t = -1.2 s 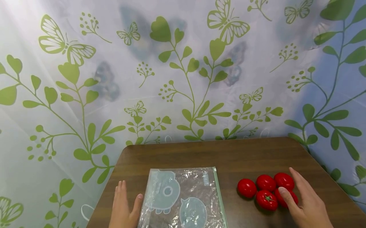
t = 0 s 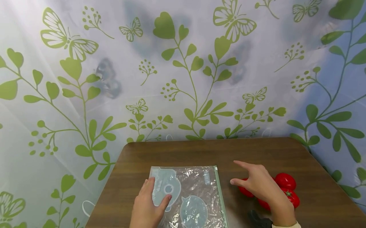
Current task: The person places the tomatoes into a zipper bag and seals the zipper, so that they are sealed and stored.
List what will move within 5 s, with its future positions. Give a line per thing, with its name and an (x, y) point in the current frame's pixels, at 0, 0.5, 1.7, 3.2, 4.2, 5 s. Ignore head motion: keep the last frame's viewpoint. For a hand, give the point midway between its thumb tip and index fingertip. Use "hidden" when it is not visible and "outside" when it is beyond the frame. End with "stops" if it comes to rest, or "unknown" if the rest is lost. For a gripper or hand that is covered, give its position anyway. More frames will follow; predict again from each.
clear zipper bag with blue cartoon print: (183, 198) (183, 198) (181, 194) (174, 193) (171, 192) (171, 192)
left hand: (164, 187) (171, 192) (176, 196) (169, 196) (198, 201) (210, 203)
right hand: (235, 173) (227, 175) (219, 180) (210, 182) stops

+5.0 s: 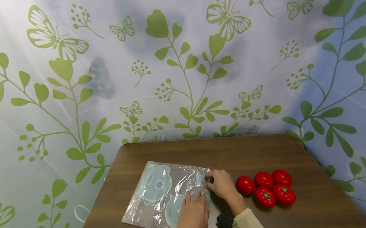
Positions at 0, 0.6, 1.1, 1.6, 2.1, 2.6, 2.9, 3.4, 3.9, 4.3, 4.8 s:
left hand: (209, 206) (208, 213) (204, 204) (203, 198) stops
right hand: (208, 183) (208, 183) (204, 178) (203, 176) (207, 176) (233, 175) (252, 180) (279, 187) (299, 192) (307, 195) (306, 197)

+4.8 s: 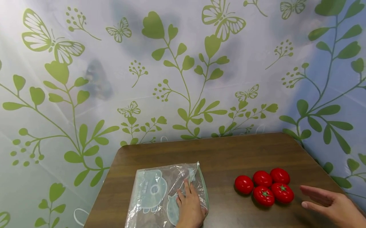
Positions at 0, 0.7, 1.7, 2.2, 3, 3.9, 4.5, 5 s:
red tomato with green stem: (283, 193) (283, 193) (282, 193) (285, 195) (287, 196) (263, 184) (243, 182) (225, 183)
right hand: (304, 194) (296, 197) (290, 194) (294, 195) (295, 196) (272, 184) (251, 181) (231, 182)

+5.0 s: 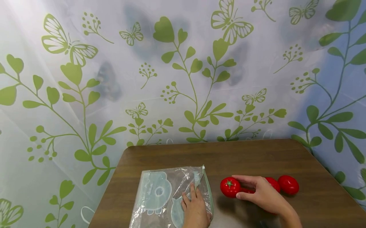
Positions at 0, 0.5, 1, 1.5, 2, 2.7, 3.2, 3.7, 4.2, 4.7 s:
red tomato with green stem: (230, 187) (217, 192) (207, 196) (203, 195) (202, 196) hidden hidden (184, 200) stops
left hand: (206, 203) (207, 203) (207, 203) (207, 203) (208, 202) (204, 198) (200, 192) (204, 199) stops
right hand: (237, 186) (222, 191) (211, 195) (207, 195) (208, 195) (200, 195) unknown

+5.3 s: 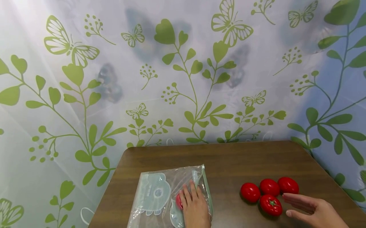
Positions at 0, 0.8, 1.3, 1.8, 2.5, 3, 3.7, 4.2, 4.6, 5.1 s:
red tomato with green stem: (271, 205) (271, 205) (270, 205) (272, 208) (266, 203) (253, 197) (233, 192) (220, 194) (210, 195) (205, 199)
right hand: (287, 204) (281, 205) (279, 206) (282, 208) (275, 204) (262, 197) (240, 191) (226, 192) (215, 195) (208, 198)

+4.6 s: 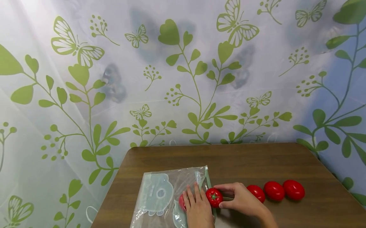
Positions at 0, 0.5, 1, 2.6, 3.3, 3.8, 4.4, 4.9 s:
red tomato with green stem: (213, 198) (208, 201) (205, 202) hidden (189, 207) stops
left hand: (211, 204) (210, 202) (208, 201) (205, 195) stops
right hand: (218, 197) (212, 200) (207, 202) unknown

